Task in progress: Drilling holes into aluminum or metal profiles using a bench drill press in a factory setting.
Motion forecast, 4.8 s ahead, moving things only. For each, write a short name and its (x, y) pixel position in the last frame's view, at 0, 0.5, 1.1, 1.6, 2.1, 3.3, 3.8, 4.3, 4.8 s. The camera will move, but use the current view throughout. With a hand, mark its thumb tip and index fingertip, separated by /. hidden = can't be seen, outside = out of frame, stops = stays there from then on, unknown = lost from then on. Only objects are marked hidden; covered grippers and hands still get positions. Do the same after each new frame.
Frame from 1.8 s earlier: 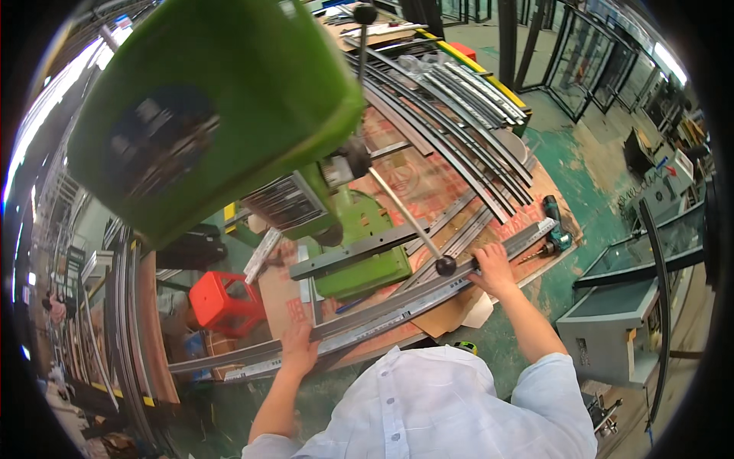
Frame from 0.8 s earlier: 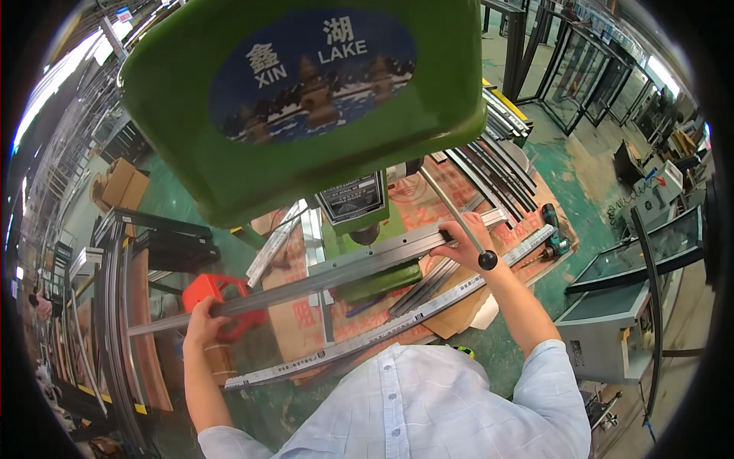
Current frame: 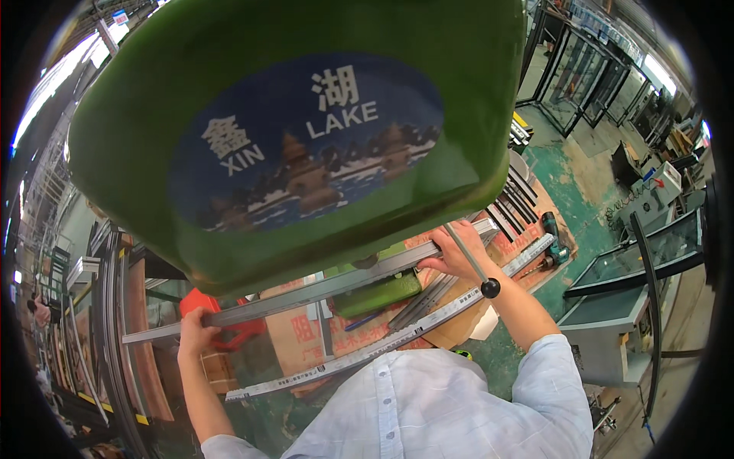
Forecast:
long gray aluminum profile: (307, 295) (295, 299) (285, 301) (319, 288) (315, 290) (307, 292) (300, 296) (308, 294) (283, 303)
left hand: (218, 331)/(211, 315) (363, 291)/(339, 279) (313, 226)/(292, 192) (331, 185)/(318, 160) (285, 198)/(281, 186) (314, 308)/(296, 287) (301, 312)/(285, 290) (299, 312)/(282, 288) (348, 297)/(325, 282)
right hand: (422, 268)/(435, 234) (423, 267)/(433, 234) (434, 262)/(444, 239) (428, 263)/(439, 240) (426, 267)/(436, 239) (427, 265)/(438, 242) (414, 271)/(428, 248) (395, 280)/(410, 255) (386, 283)/(402, 259)

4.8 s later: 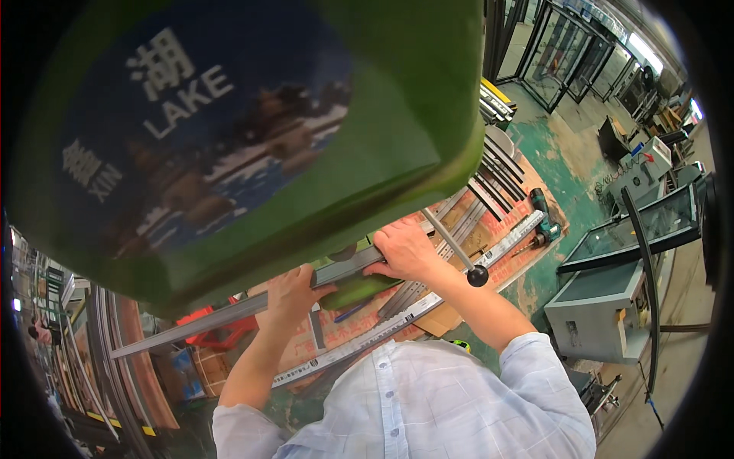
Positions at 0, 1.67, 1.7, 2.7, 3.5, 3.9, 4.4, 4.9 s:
long gray aluminum profile: (267, 301) (159, 337) (158, 337) (156, 339) (273, 297) (272, 298) (270, 299) (239, 314)
left hand: (333, 290)/(308, 276) (352, 283)/(326, 268) (352, 284)/(325, 268) (352, 278)/(322, 270) (352, 277)/(321, 271) (352, 278)/(323, 270) (359, 275)/(327, 266) (360, 275)/(327, 267)

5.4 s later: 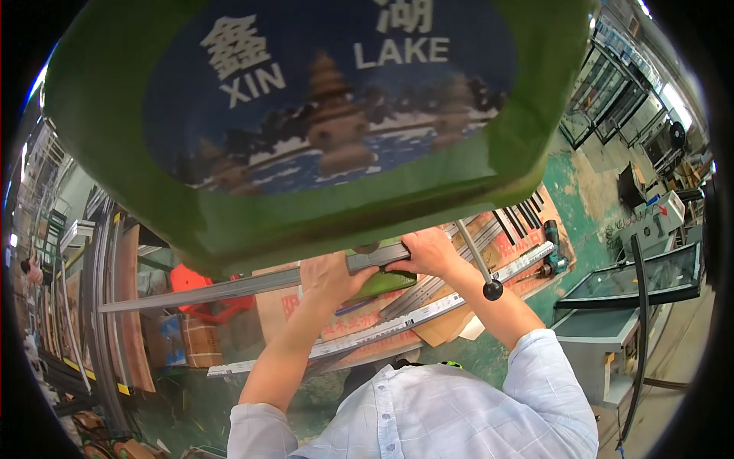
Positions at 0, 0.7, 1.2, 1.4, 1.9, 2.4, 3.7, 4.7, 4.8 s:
drill press feed handle with black ball knobs: (474, 250) (469, 251) (464, 257) (470, 249) (460, 239) (442, 241) (463, 218) (432, 208) (430, 208)
right hand: (391, 268)/(408, 245) (547, 102)/(539, 80) (530, 51)/(524, 30) (521, 36)/(516, 18) (524, 81)/(549, 65) (574, 115)/(561, 83) (469, 249)/(486, 257) (425, 211)/(435, 225) (422, 206)/(431, 219)

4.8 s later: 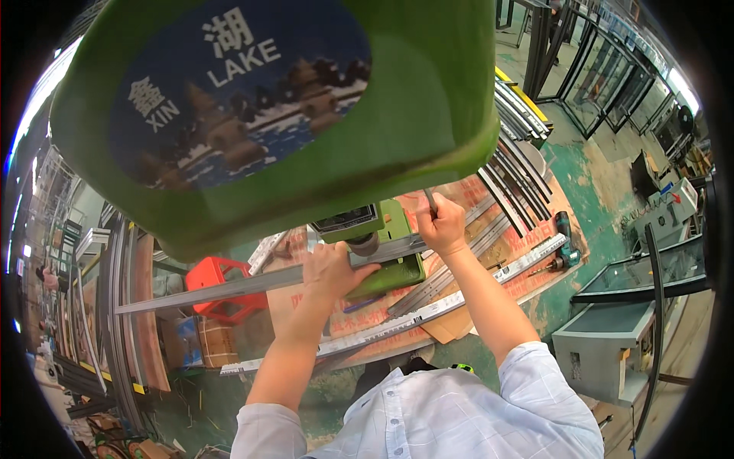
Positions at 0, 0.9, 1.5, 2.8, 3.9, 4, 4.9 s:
long gray aluminum profile: (281, 277) (284, 277) (282, 277) (169, 299) (182, 296) stops
drill press feed handle with black ball knobs: (430, 202) (479, 254) stops
left hand: (377, 267)/(344, 253) (379, 268)/(345, 255) (374, 270)/(344, 253) (345, 278)/(321, 261) (351, 280)/(326, 260) (350, 280)/(326, 261) (385, 270)/(349, 255)
right hand: (422, 200)/(432, 214) (570, 215)/(579, 194) (396, 257)/(399, 235) (408, 259)/(413, 237) stops

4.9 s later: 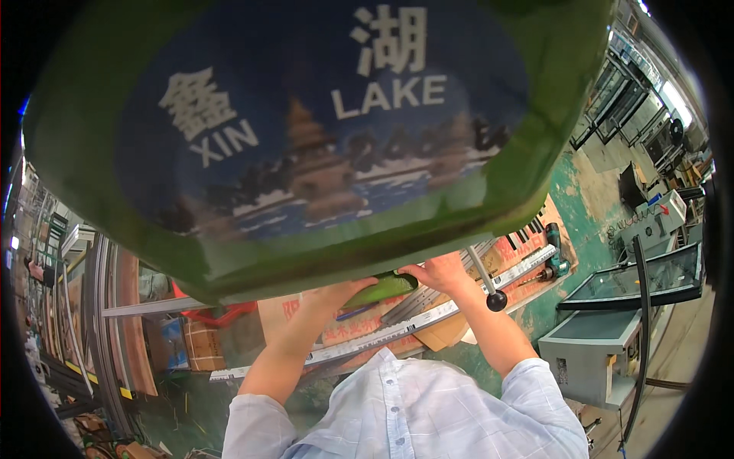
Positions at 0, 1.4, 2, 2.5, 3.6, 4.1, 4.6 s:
long gray aluminum profile: (178, 304) (281, 286) (281, 285) (279, 287) (281, 284) (276, 286) (246, 292)
drill press feed handle with black ball knobs: (482, 270) (476, 260) (460, 252) (446, 254) (481, 215) (467, 230) (462, 218)
right hand: (403, 270)/(409, 246) (508, 120)/(491, 109) (520, 21)/(489, 23) (561, 62)/(532, 53) (595, 241)/(553, 265) (498, 286)/(490, 239) (483, 251)/(485, 263)

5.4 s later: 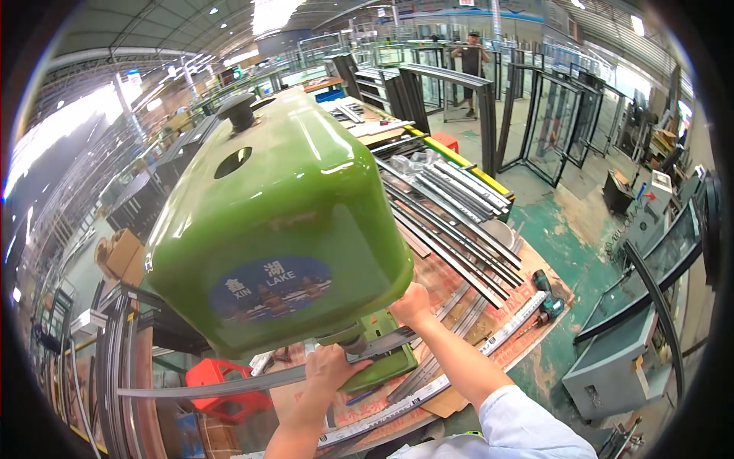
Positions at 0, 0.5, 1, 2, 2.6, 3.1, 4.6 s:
long gray aluminum profile: (279, 378) (289, 376) (290, 375) (299, 372) (305, 370) (314, 367) (270, 383)
drill press feed handle with black ball knobs: (404, 291) (430, 312) (425, 329) stops
left hand: (371, 364)/(343, 352) (373, 362)/(343, 354) (374, 362)/(343, 355) (318, 384)/(294, 369) (341, 376)/(315, 361) (344, 376)/(318, 361) (349, 372)/(322, 354)
right hand: (388, 289)/(396, 296) (461, 319)/(452, 327) (466, 327)/(467, 320) (408, 343)/(406, 323) (430, 335)/(429, 311) (430, 339)/(431, 312) (431, 334)/(435, 312)

